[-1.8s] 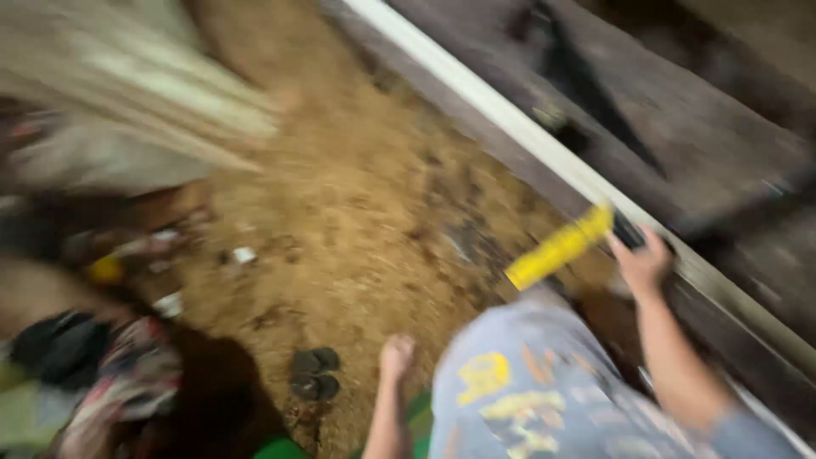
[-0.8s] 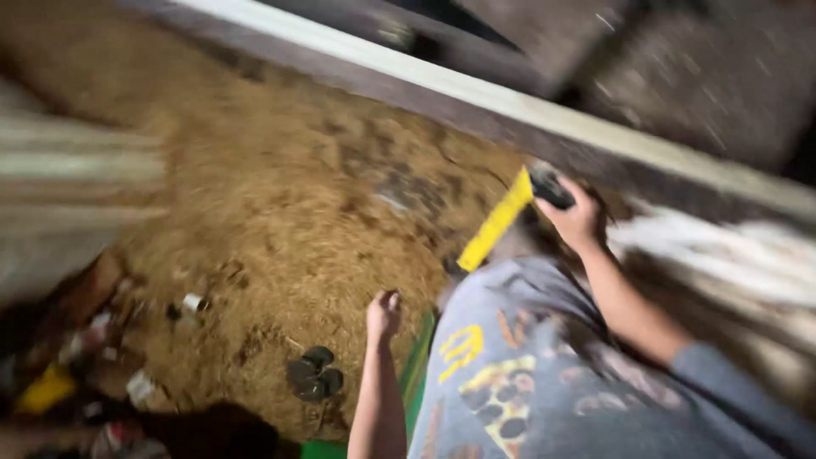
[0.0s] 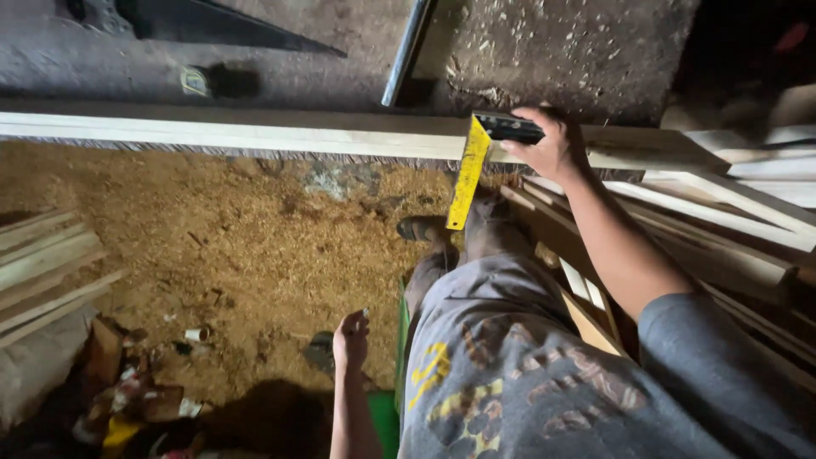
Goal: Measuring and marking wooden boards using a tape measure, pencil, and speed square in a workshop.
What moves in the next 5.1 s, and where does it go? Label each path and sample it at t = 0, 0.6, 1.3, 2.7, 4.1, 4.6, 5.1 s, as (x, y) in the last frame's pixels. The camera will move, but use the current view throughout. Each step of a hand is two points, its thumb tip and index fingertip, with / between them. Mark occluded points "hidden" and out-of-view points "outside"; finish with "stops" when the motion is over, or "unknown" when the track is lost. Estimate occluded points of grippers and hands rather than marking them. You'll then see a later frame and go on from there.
yellow try square with black handle: (474, 150) (472, 153) (471, 151) (468, 155) (477, 204) (542, 190) (609, 114)
small green pencil: (362, 317) (366, 294) (370, 288) (451, 145) hidden (487, 144) hidden
left hand: (361, 319)/(359, 312) (367, 299)/(366, 291) (368, 292)/(368, 284) (450, 167)/(450, 150) (435, 236)/(436, 233) (480, 189)/(459, 178) (536, 96)/(586, 72)
right hand: (503, 144)/(513, 118) (501, 143)/(505, 115) (501, 142)/(505, 114) (498, 148)/(501, 114) (467, 243)/(473, 249) (450, 247)/(482, 215) (533, 204)/(548, 204)

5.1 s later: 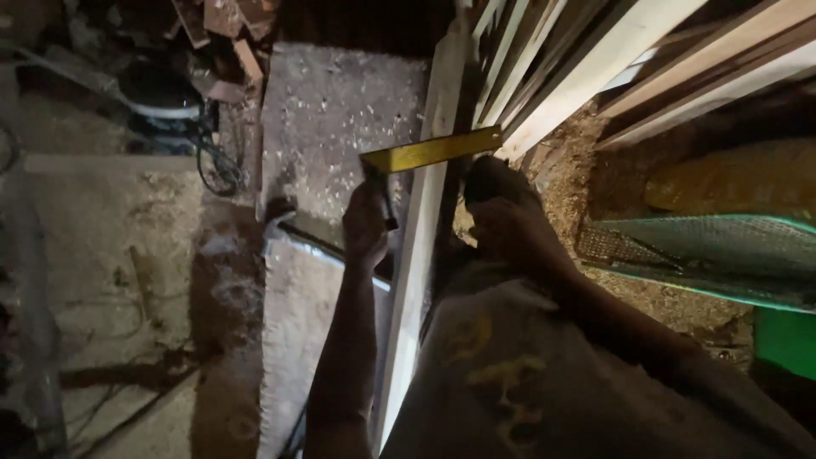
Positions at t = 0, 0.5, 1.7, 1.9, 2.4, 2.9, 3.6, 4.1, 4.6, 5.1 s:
yellow try square with black handle: (411, 156) (459, 60) (472, 56) (474, 45) (477, 37) (481, 41) (482, 42) (475, 44) (475, 33) (478, 25)
small green pencil: hidden hidden hidden hidden hidden outside (420, 14) (407, 31) (397, 60) hidden
left hand: (392, 211)/(378, 181) (420, 77)/(422, 74) (433, 73)/(427, 65) (432, 71)/(427, 58) (437, 54)/(431, 49) outside (465, 15)/(455, 14) (392, 25)/(395, 33) (384, 55)/(391, 63) outside
right hand: (468, 234)/(472, 217) (441, 101)/(459, 78) (442, 76)/(449, 71) (443, 56)/(466, 31) (445, 51)/(468, 27) (442, 53)/(463, 35) (438, 57)/(462, 33) (439, 59)/(444, 50) (441, 50)/(452, 31) (441, 41)/(461, 20)

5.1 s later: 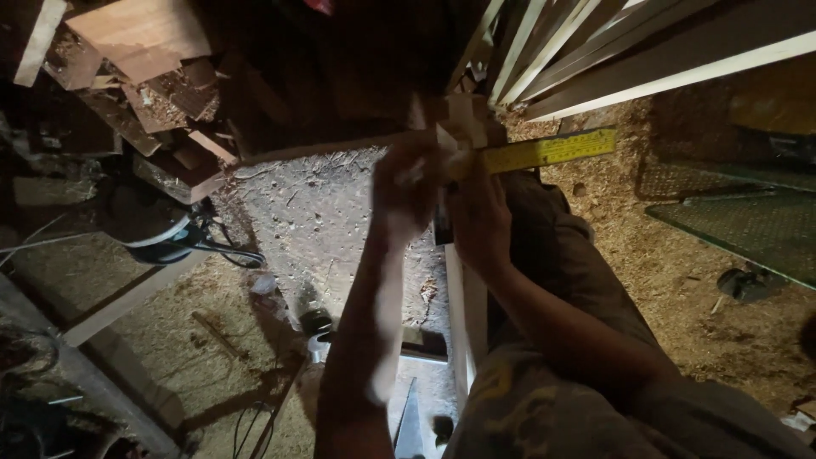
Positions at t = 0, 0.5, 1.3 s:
yellow try square with black handle: (500, 158) (508, 159) (543, 244)
left hand: (440, 153)/(442, 152) (459, 139)/(441, 141) (359, 363)/(358, 354)
right hand: (453, 191)/(473, 156) (453, 187)/(467, 169) (489, 271)/(494, 267)

